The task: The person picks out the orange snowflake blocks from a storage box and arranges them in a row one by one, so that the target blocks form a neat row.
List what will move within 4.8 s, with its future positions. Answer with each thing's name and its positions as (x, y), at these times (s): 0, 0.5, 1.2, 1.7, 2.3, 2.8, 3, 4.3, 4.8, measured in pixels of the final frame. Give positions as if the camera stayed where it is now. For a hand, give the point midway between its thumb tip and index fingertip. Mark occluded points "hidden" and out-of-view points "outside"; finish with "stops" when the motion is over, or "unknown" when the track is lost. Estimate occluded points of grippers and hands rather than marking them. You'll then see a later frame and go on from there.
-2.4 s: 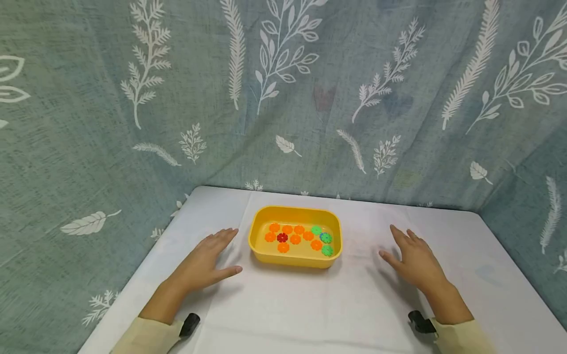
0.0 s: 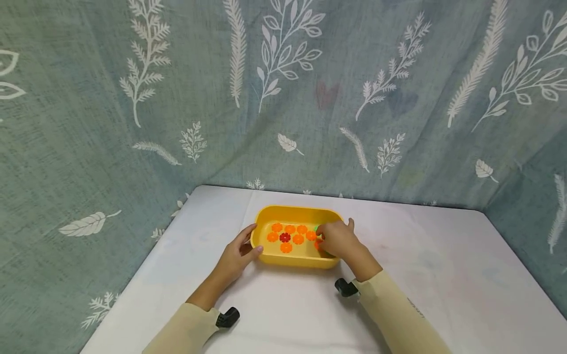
orange snowflake block: (318, 245) (317, 244) (319, 234) (342, 226) (355, 229) (356, 234) stops
right hand: (307, 240) (307, 248) (308, 233) (332, 223) (346, 226) (348, 231) (348, 231) (349, 229) (337, 214)

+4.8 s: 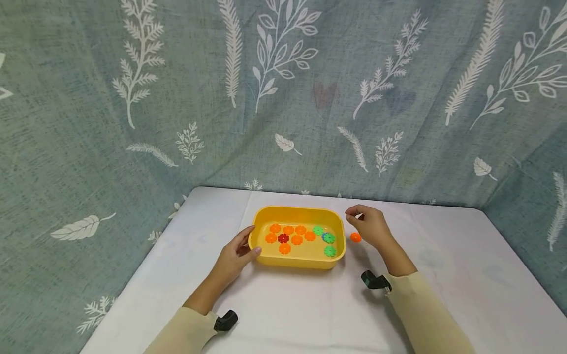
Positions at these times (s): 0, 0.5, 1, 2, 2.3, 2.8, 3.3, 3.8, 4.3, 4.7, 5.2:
orange snowflake block: (284, 249) (284, 249) (284, 249) (284, 249) (284, 249) (284, 249) (286, 249) (286, 249) (287, 245) (295, 238) (308, 232)
right hand: (335, 214) (309, 216) (286, 226) (273, 247) (273, 248) (277, 251) (275, 249) (277, 249) (277, 244) (283, 239) (298, 232)

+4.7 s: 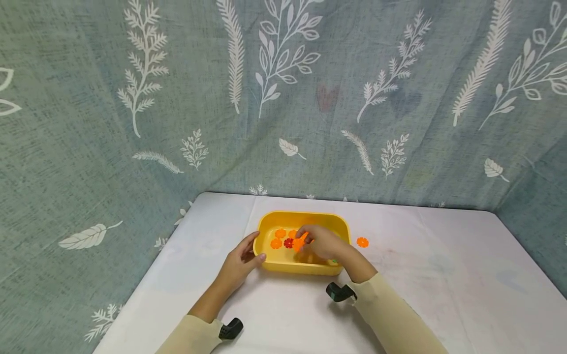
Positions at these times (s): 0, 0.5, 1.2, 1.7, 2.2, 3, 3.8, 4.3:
orange snowflake block: (299, 243) (313, 237) (337, 232) (355, 232) (368, 231) (376, 240) stops
right hand: (288, 244) (303, 237) (327, 233) (344, 231) (357, 230) (365, 240) stops

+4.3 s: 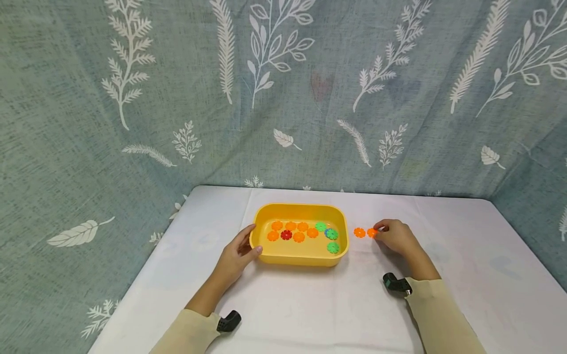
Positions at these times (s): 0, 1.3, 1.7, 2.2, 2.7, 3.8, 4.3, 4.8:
right hand: (363, 233) (341, 213) (321, 210) (300, 217) (291, 225) (289, 238) stops

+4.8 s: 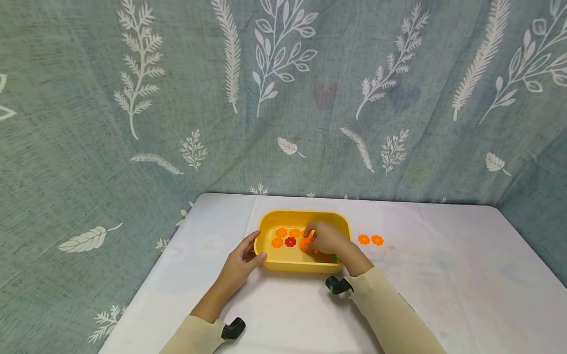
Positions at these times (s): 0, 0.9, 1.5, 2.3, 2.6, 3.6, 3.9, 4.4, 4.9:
orange snowflake block: (307, 241) (316, 234) (324, 231) (346, 230) (357, 231) (385, 235) (389, 238) stops
right hand: (295, 244) (304, 234) (314, 228) (336, 227) (346, 228) (373, 233) (378, 235) stops

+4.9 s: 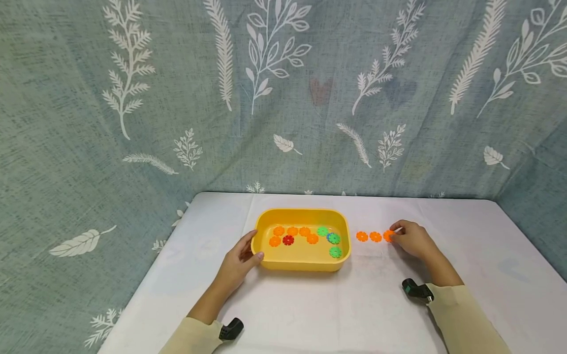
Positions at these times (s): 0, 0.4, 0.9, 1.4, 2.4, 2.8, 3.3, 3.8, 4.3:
right hand: (379, 234) (380, 235) (380, 236) (380, 232) (336, 220) (317, 220) (303, 226) (298, 230) (300, 236)

